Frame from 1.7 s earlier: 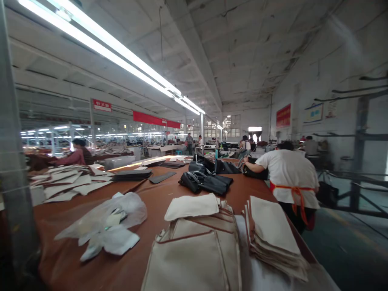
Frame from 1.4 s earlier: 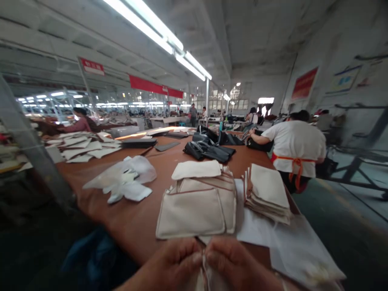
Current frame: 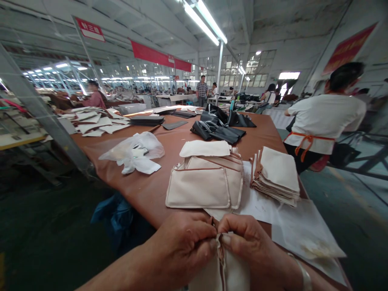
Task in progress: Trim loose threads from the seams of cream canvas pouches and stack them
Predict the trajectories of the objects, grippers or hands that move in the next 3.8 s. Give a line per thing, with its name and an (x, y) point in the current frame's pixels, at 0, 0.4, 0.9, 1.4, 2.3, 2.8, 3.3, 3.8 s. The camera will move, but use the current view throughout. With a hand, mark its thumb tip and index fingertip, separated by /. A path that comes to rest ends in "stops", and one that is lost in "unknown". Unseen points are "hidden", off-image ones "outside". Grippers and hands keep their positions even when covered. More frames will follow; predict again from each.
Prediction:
cream canvas pouch with brown trim: (220, 268) (223, 267) (217, 270) (214, 269) (220, 267) (219, 267) (212, 273) (222, 277)
left hand: (209, 244)/(214, 261) (204, 243)/(212, 243) (208, 240)/(211, 251) (217, 243)/(212, 245) (225, 239)/(219, 251) (223, 243)/(218, 254) (223, 228)/(216, 256) (229, 252)/(218, 260)
right hand: (220, 240)/(223, 249) (224, 239)/(217, 243) (225, 252)/(217, 260) (223, 242)/(224, 252) (224, 235)/(228, 247) (228, 238)/(225, 243) (234, 262)/(221, 251) (243, 234)/(231, 242)

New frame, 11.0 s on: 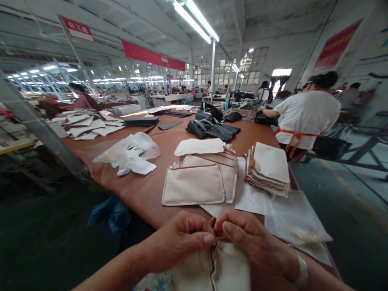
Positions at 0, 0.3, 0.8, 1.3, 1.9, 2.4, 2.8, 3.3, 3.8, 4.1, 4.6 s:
cream canvas pouch with brown trim: (212, 268) (212, 267) (209, 254) (212, 254) (211, 253) (223, 262) (212, 260) (228, 272) (217, 261) (217, 265) (227, 271)
left hand: (217, 237)/(209, 253) (217, 256)/(217, 251) (222, 228)/(208, 241) (218, 229)/(213, 244) (222, 245)/(217, 246) (216, 271)/(209, 264) (218, 255)/(214, 244) (225, 275)/(237, 274) (221, 249)/(212, 255) (221, 250)/(215, 258) (218, 253)/(222, 262)
right hand: (224, 229)/(221, 238) (226, 248)/(222, 244) (224, 234)/(219, 243) (221, 223)/(224, 232) (226, 240)/(216, 234) (222, 235)/(222, 239) (221, 238)/(217, 241) (216, 237)/(222, 248) (221, 229)/(222, 240) (220, 244)/(219, 240) (220, 229)/(232, 249)

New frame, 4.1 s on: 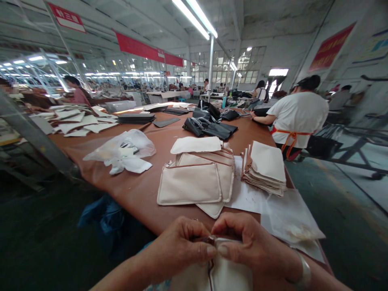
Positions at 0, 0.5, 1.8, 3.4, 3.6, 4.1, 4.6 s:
cream canvas pouch with brown trim: (213, 271) (225, 277) (219, 274) (221, 252) (213, 276) (204, 275) (212, 273)
left hand: (219, 255)/(212, 262) (215, 257)/(219, 267) (213, 252)/(218, 253) (226, 259)/(209, 263) (217, 259)/(211, 258) (209, 224)/(209, 257) (213, 245)/(203, 260)
right hand: (217, 248)/(216, 244) (217, 232)/(230, 252) (228, 245)/(218, 249) (213, 243)/(215, 241) (215, 246)/(215, 243) (223, 250)/(212, 254) (221, 235)/(224, 246)

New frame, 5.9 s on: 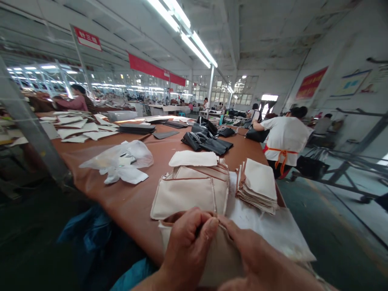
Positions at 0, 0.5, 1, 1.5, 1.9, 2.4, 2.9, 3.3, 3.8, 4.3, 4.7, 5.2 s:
cream canvas pouch with brown trim: (212, 252) (237, 224) (217, 236) (191, 270) outside (185, 290) (187, 283) (189, 281) (193, 275) (192, 275) (197, 267) (200, 271)
left hand: (216, 221)/(214, 239) (179, 216)/(181, 206) (227, 232)/(234, 241) (219, 260)/(218, 268) (208, 272)/(203, 283) (186, 259)/(184, 268) (184, 261)/(186, 271) (189, 250)/(185, 268) (192, 248)/(191, 255) (187, 257)/(192, 258) (193, 243)/(190, 257) (200, 242)/(201, 257)
right hand: (221, 278)/(210, 219) (264, 207)/(255, 211) (235, 237)/(222, 233) (232, 273)/(222, 248) outside/(207, 278) (194, 263)/(193, 258) (192, 250)/(197, 260) (195, 249)/(197, 253) (202, 247)/(202, 253) (201, 248)/(200, 255) (205, 243)/(202, 240) (212, 244)/(203, 240)

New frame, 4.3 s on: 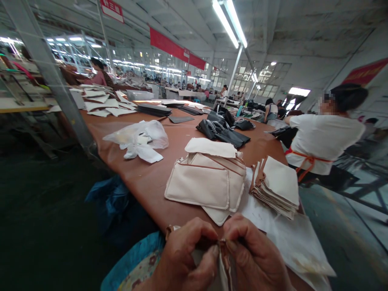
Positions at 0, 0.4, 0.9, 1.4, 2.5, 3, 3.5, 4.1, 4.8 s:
cream canvas pouch with brown trim: (219, 268) (226, 262) (228, 266) (236, 270) (235, 273) (228, 277) (236, 275) (236, 272) (240, 264)
left hand: (213, 247)/(218, 250) (219, 235)/(216, 248) (228, 236)/(227, 251) (229, 245)/(230, 255) (219, 246)/(229, 254) (220, 246)/(221, 260) (219, 241)/(228, 251) (222, 244)/(228, 252) (220, 235)/(232, 241)
right hand: (231, 243)/(228, 250) (235, 238)/(232, 235) (242, 241)/(231, 234) (239, 242)/(242, 252) (236, 244)/(240, 254) (234, 251)/(238, 256) (231, 249)/(232, 259) (237, 247)/(238, 255) (236, 238)/(241, 240)

